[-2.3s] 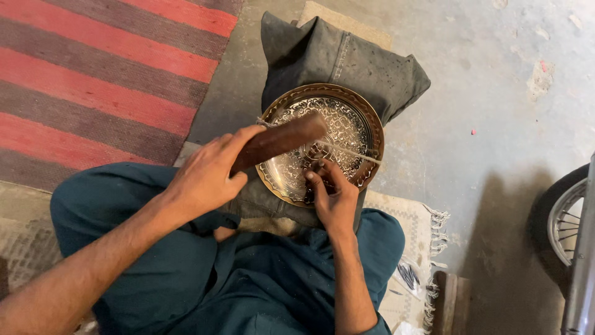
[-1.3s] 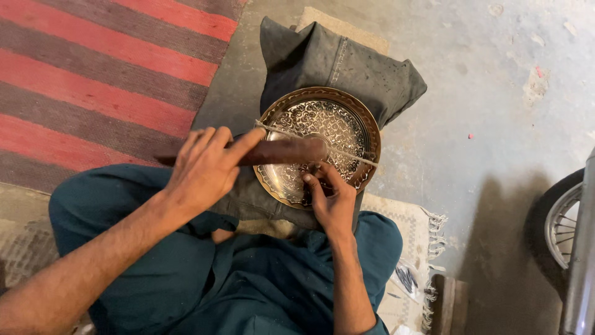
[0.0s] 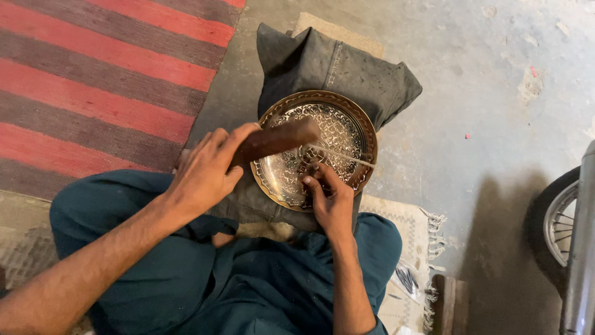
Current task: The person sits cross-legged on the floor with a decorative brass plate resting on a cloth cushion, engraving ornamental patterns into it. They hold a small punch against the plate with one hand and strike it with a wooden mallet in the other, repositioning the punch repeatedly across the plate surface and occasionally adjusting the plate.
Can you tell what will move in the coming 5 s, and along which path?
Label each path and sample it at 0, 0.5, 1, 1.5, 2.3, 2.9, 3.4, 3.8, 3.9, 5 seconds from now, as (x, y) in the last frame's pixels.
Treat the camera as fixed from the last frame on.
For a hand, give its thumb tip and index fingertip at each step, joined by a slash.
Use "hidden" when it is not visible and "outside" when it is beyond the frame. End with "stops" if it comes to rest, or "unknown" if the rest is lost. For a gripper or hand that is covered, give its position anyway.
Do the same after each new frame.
wooden mallet: (258, 145) (263, 146) (235, 208) outside (105, 324) outside outside (127, 291) (92, 282) outside
small metal punch: (315, 170) (331, 166) (335, 206) (383, 221) (362, 162) (355, 188) (321, 162) (253, 73) (265, 75) (278, 84)
engraved brass plate: (314, 151) (314, 151) (314, 151) (314, 151) (314, 151) (295, 152) (285, 159) stops
thin beige cord: (321, 149) (321, 149) (321, 149) (321, 149) (321, 149) (292, 162) (267, 178) stops
left hand: (238, 171)/(252, 129) (244, 167)/(272, 116) (214, 228)/(226, 186) outside/(130, 323) (95, 322)/(100, 299) (192, 111)/(191, 113) (138, 267)/(127, 266) (119, 317)/(132, 274) (82, 305)/(118, 262) (148, 72)/outside
right hand: (308, 178)/(313, 163) (323, 175)/(328, 158) (336, 209)/(341, 200) (384, 220)/(387, 213) (358, 162)/(363, 152) (345, 184)/(346, 173) (316, 172)/(327, 150) (246, 88)/(249, 68) (257, 84)/(262, 66) (267, 93)/(278, 70)

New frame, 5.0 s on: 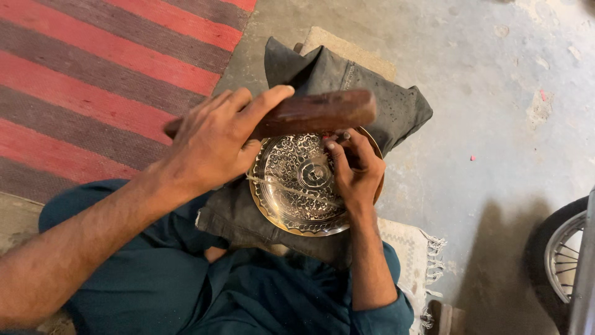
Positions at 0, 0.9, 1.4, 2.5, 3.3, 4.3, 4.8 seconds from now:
wooden mallet: (277, 117) (258, 130) (253, 123) (287, 138) (305, 139) outside outside
small metal punch: (340, 138) hidden hidden (346, 149) (345, 152) (362, 266) (395, 239)
engraved brass plate: (315, 174) (315, 174) (315, 174) (315, 174) (315, 174) (321, 192) (319, 191)
left hand: (261, 137)/(286, 88) (259, 132)/(286, 98) (262, 127)/(286, 94) (265, 134)/(295, 105) (268, 127)/(301, 100) (280, 180)/(274, 159) (262, 186)/(253, 184)
right hand: (332, 144)/(341, 128) (332, 146)/(341, 143) (336, 145)/(342, 135) (341, 154)/(343, 143) (341, 157)/(345, 147) (361, 271)/(357, 263) (394, 241)/(393, 230)

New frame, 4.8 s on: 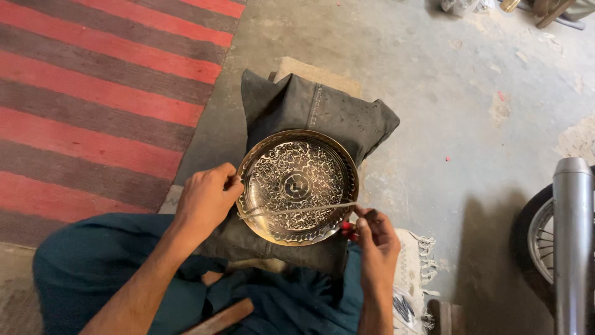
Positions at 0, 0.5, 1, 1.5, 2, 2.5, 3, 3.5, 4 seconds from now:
wooden mallet: (212, 324) (212, 324) (212, 324) (217, 329) (199, 281) (233, 178) (236, 175) (234, 176) (255, 164)
small metal punch: (364, 219) (379, 216) (327, 162) (310, 153) stops
left hand: (240, 178)/(232, 178) (242, 202)/(234, 203) (236, 201)/(231, 202) outside/(217, 308) (192, 314)/(204, 257) (229, 184)/(246, 137) (238, 163)/(263, 136) (242, 164)/(263, 140) (247, 172)/(254, 134)
right hand: (363, 220)/(362, 211) (375, 217)/(377, 208) (324, 169)/(325, 158) (306, 161)/(307, 148) (308, 162)/(310, 147) (306, 163)/(311, 147) (304, 165)/(309, 156) (304, 166)/(308, 156) (306, 165)/(311, 151)

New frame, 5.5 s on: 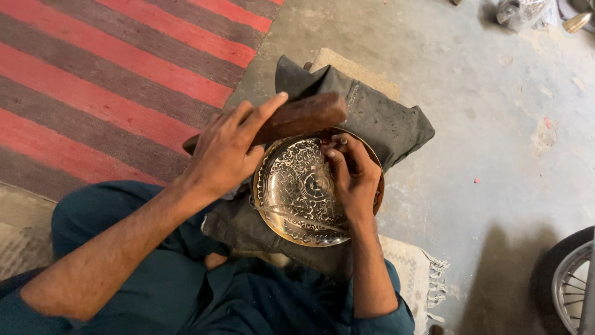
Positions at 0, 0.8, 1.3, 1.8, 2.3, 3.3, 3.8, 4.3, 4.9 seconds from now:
wooden mallet: (274, 123) (236, 167) (197, 277) (202, 276) (202, 276) (241, 168) (248, 149) stops
small metal punch: (338, 143) (384, 168) (398, 233) (366, 230) (343, 167) (327, 150) (326, 150) hidden hidden
left hand: (262, 146)/(279, 96) (229, 194)/(238, 146) (223, 249)/(216, 225) (289, 140)/(282, 139) (238, 197)/(230, 190) (237, 195)/(235, 150) (240, 161)/(262, 120) (243, 151)/(267, 121) (249, 153)/(267, 121)
right hand: (332, 149)/(335, 137) (383, 160)/(392, 152) (396, 232)/(404, 229) (363, 230)/(368, 225) (337, 173)/(347, 154) (321, 159)/(328, 143) (318, 157)/(326, 140) (317, 159)/(322, 148) (318, 159)/(323, 149)

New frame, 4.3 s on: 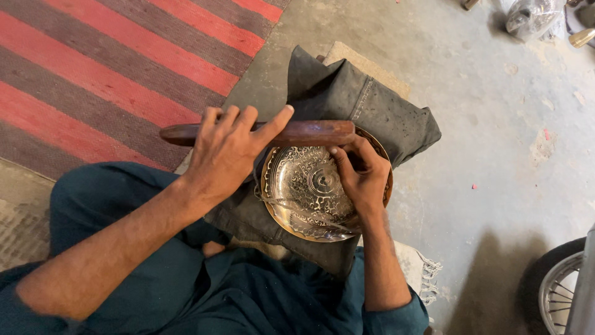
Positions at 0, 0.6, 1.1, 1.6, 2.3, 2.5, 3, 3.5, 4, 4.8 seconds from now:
wooden mallet: (258, 133) (263, 134) (264, 128) (285, 118) (264, 122) (267, 124) (266, 116) (277, 116) (300, 111) (255, 154)
small metal punch: hidden hidden hidden (344, 143) (344, 143) (344, 143) (344, 143) (426, 159) (420, 195) (362, 147)
left hand: (259, 135)/(289, 105) (265, 138)/(289, 104) (262, 132)/(290, 104) (270, 130)/(293, 101) (263, 122)/(291, 98) (265, 125)/(294, 97) (263, 118)/(295, 91) (279, 140)/(270, 103) (297, 137)/(289, 105) (265, 184)/(240, 146)
right hand: (334, 150)/(340, 139) (335, 150)/(342, 140) (336, 150)/(343, 138) (337, 151)/(344, 134) (339, 149)/(342, 133) (338, 149)/(339, 137) (336, 147)/(339, 136) (422, 158)/(429, 151) (417, 194)/(425, 186) (357, 153)/(363, 139)

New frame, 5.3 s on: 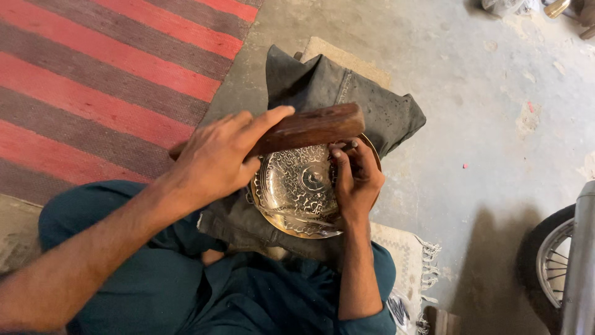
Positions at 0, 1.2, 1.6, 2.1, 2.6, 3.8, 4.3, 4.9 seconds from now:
wooden mallet: (274, 135) (266, 119) (267, 119) (282, 113) (283, 112) (260, 100) (313, 104) (254, 147)
small metal punch: (346, 145) hidden hidden (348, 147) (349, 147) (361, 144) (397, 190) (352, 145)
left hand: (257, 159)/(287, 108) (274, 119)/(311, 97) (271, 115)/(309, 95) (275, 114)/(307, 92) (278, 116)/(310, 86) (264, 107)/(291, 78) (310, 126)/(306, 96) (266, 171)/(247, 146)
right hand: (341, 151)/(349, 135) (338, 149)/(345, 147) (339, 149)/(347, 145) (339, 149)/(346, 138) (342, 149)/(348, 137) (359, 145)/(367, 134) (394, 189)/(402, 182) (345, 149)/(349, 136)

